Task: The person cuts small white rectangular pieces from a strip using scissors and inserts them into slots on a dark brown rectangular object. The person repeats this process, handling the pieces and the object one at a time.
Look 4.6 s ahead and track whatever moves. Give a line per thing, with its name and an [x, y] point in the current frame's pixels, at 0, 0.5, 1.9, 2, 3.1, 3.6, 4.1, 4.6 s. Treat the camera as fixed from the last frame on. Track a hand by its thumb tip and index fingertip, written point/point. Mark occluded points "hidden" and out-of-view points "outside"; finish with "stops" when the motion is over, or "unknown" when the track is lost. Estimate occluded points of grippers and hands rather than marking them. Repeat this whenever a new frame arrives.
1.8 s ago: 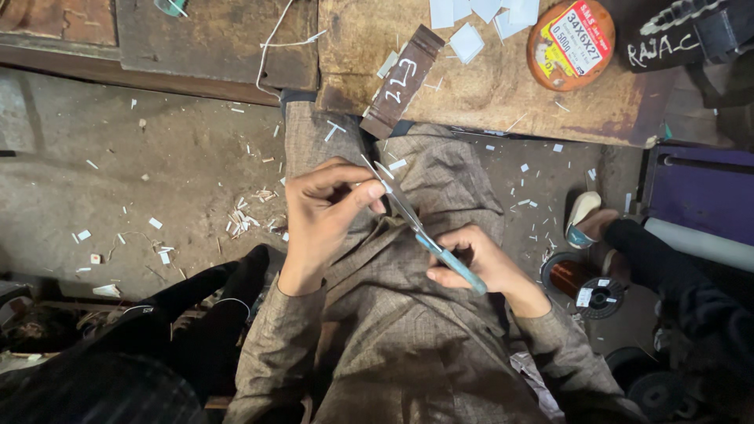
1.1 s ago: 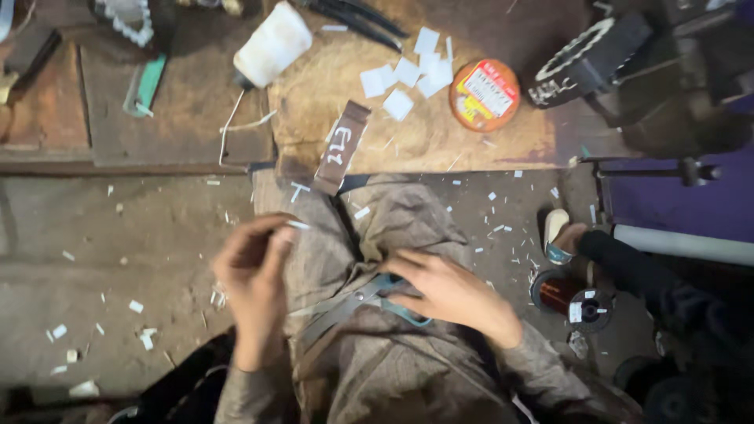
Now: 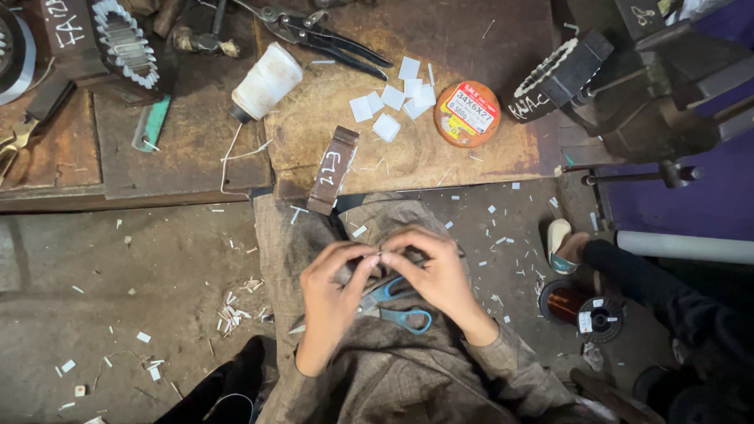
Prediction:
dark brown slotted stator core marked 223: [333, 171] [333, 171] [333, 171] [333, 171] [333, 171] [309, 159] [311, 144] [320, 137]
small white paper piece: [379, 252] [391, 251] [387, 256] [383, 255] [373, 211] [348, 175] [352, 162] [350, 163]
left hand: [371, 259]/[366, 248] [383, 256]/[379, 249] [377, 260]/[375, 259] [374, 259]/[372, 258] [344, 219]/[299, 200] [306, 197]/[282, 171] [315, 177]/[287, 147] [333, 176]/[294, 149]
right hand: [387, 255]/[390, 245] [399, 251]/[401, 244] [396, 256]/[400, 251] [394, 258]/[396, 249] [382, 219]/[386, 208] [356, 180]/[360, 172] [360, 165]/[365, 157] [363, 166]/[366, 158]

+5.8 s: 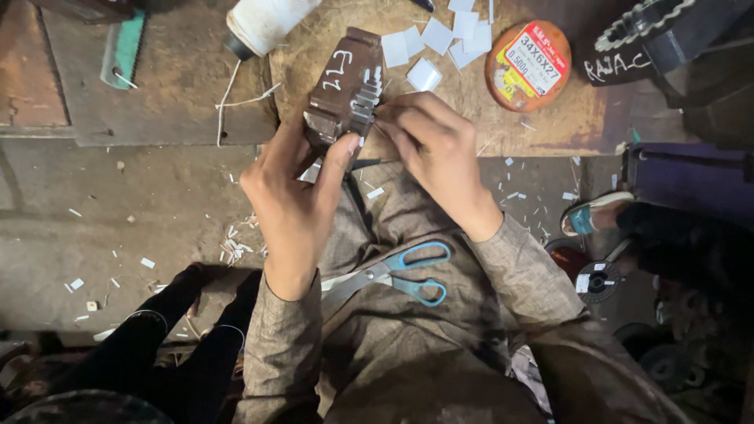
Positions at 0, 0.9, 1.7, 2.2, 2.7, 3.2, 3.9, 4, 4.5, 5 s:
dark brown slotted stator core marked 223: [345, 88] [342, 89] [353, 96] [349, 123] [347, 131] [348, 129] [354, 118] [355, 120] [352, 127] [352, 127]
small white paper piece: [413, 41] [413, 41] [413, 41] [413, 41] [413, 41] [413, 41] [416, 33] [431, 24] [399, 216] [392, 216]
left hand: [356, 136]/[309, 93] [346, 140]/[301, 94] [355, 147]/[315, 107] [355, 175]/[316, 137] [364, 165]/[316, 91] [367, 163]/[318, 94] [370, 151]/[331, 89] [366, 162]/[322, 98] [388, 218]/[387, 208] [383, 211]/[380, 201]
right hand: [389, 125]/[387, 114] [389, 120]/[393, 112] [387, 115]/[402, 108] [407, 95]/[417, 89] [374, 121]/[379, 85] [379, 120]/[381, 85] [416, 37]/[422, 14] [433, 35]/[442, 20] [406, 209]/[400, 198] [394, 210]/[394, 204]

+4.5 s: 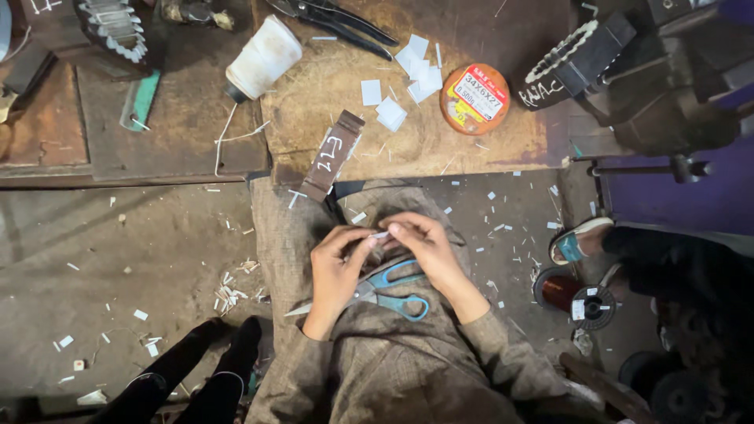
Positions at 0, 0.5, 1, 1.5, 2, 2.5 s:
small white paper piece: [381, 236] [375, 238] [387, 222] [377, 218] [379, 225] [362, 230]
left hand: [372, 241]/[370, 232] [367, 235]/[364, 226] [385, 222]/[375, 224] [372, 225]/[367, 218] [377, 228]/[369, 229] [359, 235]/[357, 231]
right hand: [388, 233]/[383, 223] [379, 235]/[378, 230] [396, 223]/[397, 220] [382, 227]/[381, 221] [388, 226]/[388, 224] [390, 264]/[392, 241]

